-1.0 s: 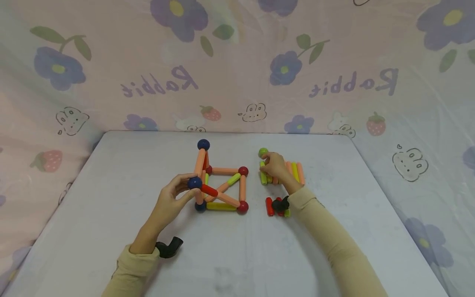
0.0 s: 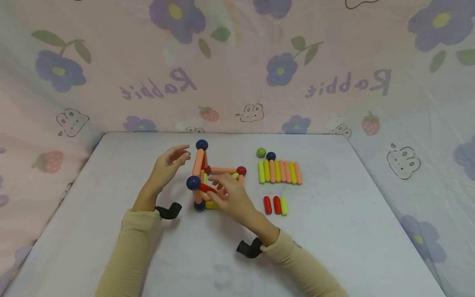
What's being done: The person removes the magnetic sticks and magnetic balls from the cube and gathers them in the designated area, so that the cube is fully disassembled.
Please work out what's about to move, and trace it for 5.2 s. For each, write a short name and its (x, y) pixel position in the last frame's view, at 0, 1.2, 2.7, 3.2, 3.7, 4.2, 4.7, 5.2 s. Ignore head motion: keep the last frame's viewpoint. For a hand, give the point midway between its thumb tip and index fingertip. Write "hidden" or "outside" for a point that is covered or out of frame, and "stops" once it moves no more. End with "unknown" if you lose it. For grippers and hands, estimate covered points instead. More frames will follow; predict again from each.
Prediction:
dark blue magnetic ball: (194, 183) (197, 188) (234, 195) (243, 188) stops
dark blue magnetic ball: (202, 145) (193, 149) (182, 191) (192, 195) (193, 186) stops
long peach magnetic stick: (198, 163) (196, 167) (209, 193) (218, 191) (218, 186) stops
left hand: (191, 150) (194, 145) (186, 192) (198, 197) (198, 187) stops
right hand: (209, 188) (198, 189) (231, 198) (239, 189) (237, 189) (238, 188) stops

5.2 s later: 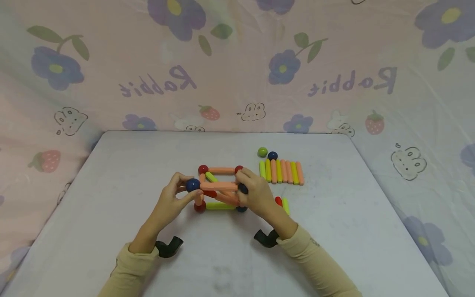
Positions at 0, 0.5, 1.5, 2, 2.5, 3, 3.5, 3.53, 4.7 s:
dark blue magnetic ball: (243, 189) (261, 171) (282, 153) stops
right hand: (239, 186) (255, 172) (283, 152) (284, 151) (283, 151) (285, 146) (260, 162) (258, 164) (209, 191)

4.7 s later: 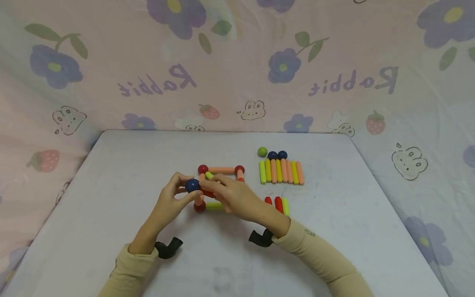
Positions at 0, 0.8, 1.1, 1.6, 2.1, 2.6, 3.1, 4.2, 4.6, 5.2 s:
long peach magnetic stick: (215, 186) (242, 171) (251, 168) (254, 168) (255, 170) stops
long peach magnetic stick: (243, 201) (243, 201) (243, 201) (243, 201) (243, 201) (243, 201) (243, 201) (243, 200) (246, 198) (266, 193)
right hand: (208, 191) (236, 166) (246, 159) (252, 159) (254, 161) (256, 161) (258, 163) (243, 209) (244, 208) (264, 201)

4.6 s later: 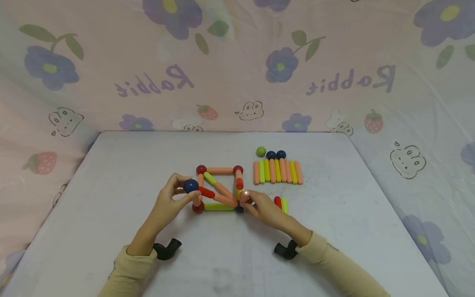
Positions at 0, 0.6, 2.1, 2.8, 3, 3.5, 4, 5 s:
long peach magnetic stick: (244, 199) (264, 193) (304, 172) stops
short red magnetic stick: (240, 184) (240, 184) (240, 184) (240, 184) (240, 184) (240, 184) (240, 185) (252, 189)
right hand: (243, 208) (263, 201) (308, 177) (294, 180) (284, 182) (253, 187) (240, 187) (250, 189)

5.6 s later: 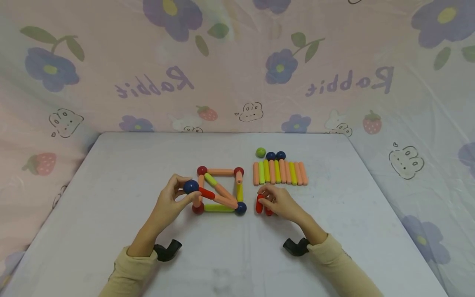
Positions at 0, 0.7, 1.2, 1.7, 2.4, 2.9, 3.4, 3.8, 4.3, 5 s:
long peach magnetic stick: (239, 177) (239, 177) (239, 177) (239, 177) (243, 179) (250, 179) (268, 179) (287, 177) (305, 175) (309, 174)
right hand: (261, 199) (265, 202) (254, 189) (241, 172) (242, 177) (249, 171) (268, 170) (288, 167) (307, 168) (312, 169)

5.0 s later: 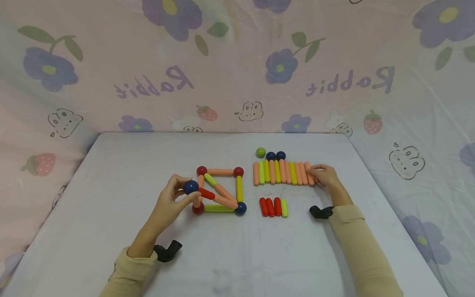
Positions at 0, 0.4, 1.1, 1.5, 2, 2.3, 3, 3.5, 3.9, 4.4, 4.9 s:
dark blue magnetic ball: (191, 187) (191, 187) (191, 188) (191, 189) (191, 189) (191, 190) (194, 185) (212, 180) (227, 168) (241, 156) (249, 152)
right hand: (312, 169) (313, 170) (270, 183) (235, 191) (198, 190) (192, 191) (194, 188) (211, 182) (228, 169) (243, 155) (251, 151)

